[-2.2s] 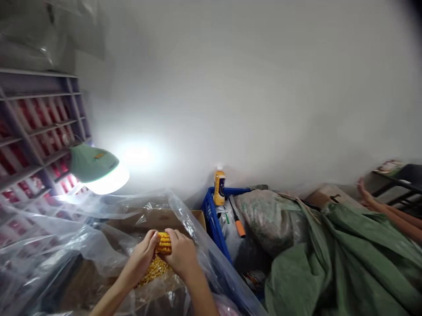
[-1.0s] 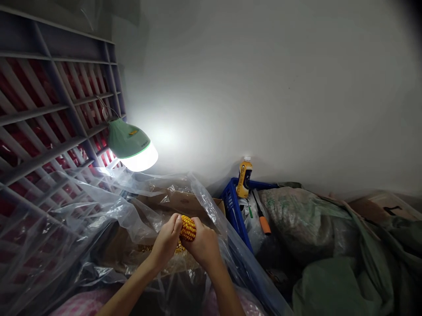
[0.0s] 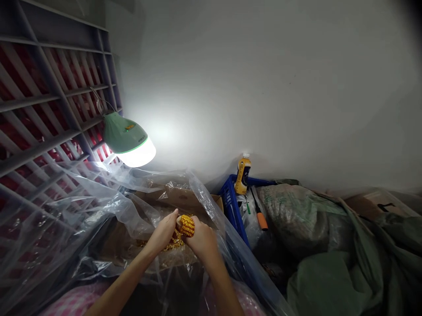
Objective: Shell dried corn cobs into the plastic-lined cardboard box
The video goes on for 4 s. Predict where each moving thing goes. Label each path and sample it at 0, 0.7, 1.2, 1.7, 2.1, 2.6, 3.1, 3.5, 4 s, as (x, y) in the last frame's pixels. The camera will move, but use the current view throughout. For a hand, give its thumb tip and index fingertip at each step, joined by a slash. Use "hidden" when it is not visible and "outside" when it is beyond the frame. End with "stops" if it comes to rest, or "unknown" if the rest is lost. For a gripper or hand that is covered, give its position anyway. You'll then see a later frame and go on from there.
yellow dried corn cob: (187, 226) (197, 219) (194, 220) (193, 222) (191, 222) (189, 225) (183, 227) (179, 234) (175, 235)
right hand: (184, 237)/(189, 225) (189, 228)/(196, 217) (187, 230)/(193, 219) (186, 231)/(192, 220) (184, 233)/(190, 221) (181, 237)/(188, 224) (177, 240)/(183, 224) (173, 252)/(180, 233) (170, 254)/(177, 234)

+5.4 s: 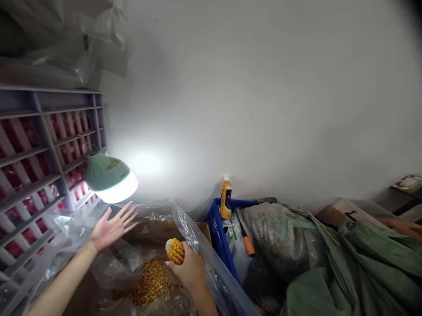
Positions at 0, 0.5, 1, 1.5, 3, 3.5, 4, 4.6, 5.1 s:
yellow dried corn cob: (175, 251) (174, 252) (173, 252) (173, 252) (176, 261) (177, 266) (179, 265) (177, 265) (175, 266)
left hand: (112, 209)/(131, 202) (114, 210)/(132, 204) (134, 221)/(144, 220) (167, 245)/(172, 244) (168, 271)/(172, 254) (168, 277)/(171, 268) (171, 269)/(173, 265) (170, 269)/(174, 263) (167, 274)/(168, 271)
right hand: (169, 265)/(177, 251) (167, 265)/(174, 254) (166, 264)/(172, 252) (164, 263)/(168, 247) (167, 276)/(169, 262) (167, 283)/(170, 267) stops

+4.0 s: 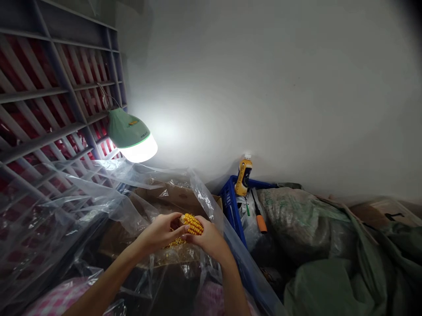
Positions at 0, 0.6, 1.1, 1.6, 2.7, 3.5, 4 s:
yellow dried corn cob: (193, 225) (191, 225) (189, 225) (190, 223) (164, 223) (170, 228) (171, 225)
left hand: (185, 226)/(187, 223) (185, 226)/(188, 222) (182, 229)/(183, 228) (184, 218)/(186, 218) (159, 200)/(169, 203) (166, 207)/(177, 211) (166, 212)/(172, 220)
right hand: (183, 237)/(187, 225) (183, 237)/(185, 224) (182, 237)/(185, 224) (183, 234)/(186, 218) (167, 227)/(168, 220) (173, 221)/(171, 218) (174, 223)/(170, 222)

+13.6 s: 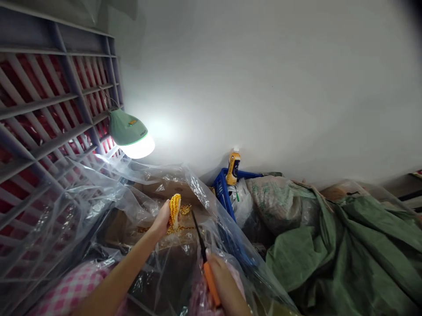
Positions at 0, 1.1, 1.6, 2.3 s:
orange-handled screwdriver: (204, 255) (192, 268) (185, 257) (190, 255)
right hand: (206, 247)/(201, 267) (191, 260)/(188, 280) (186, 263)/(183, 274) (192, 261)/(188, 274)

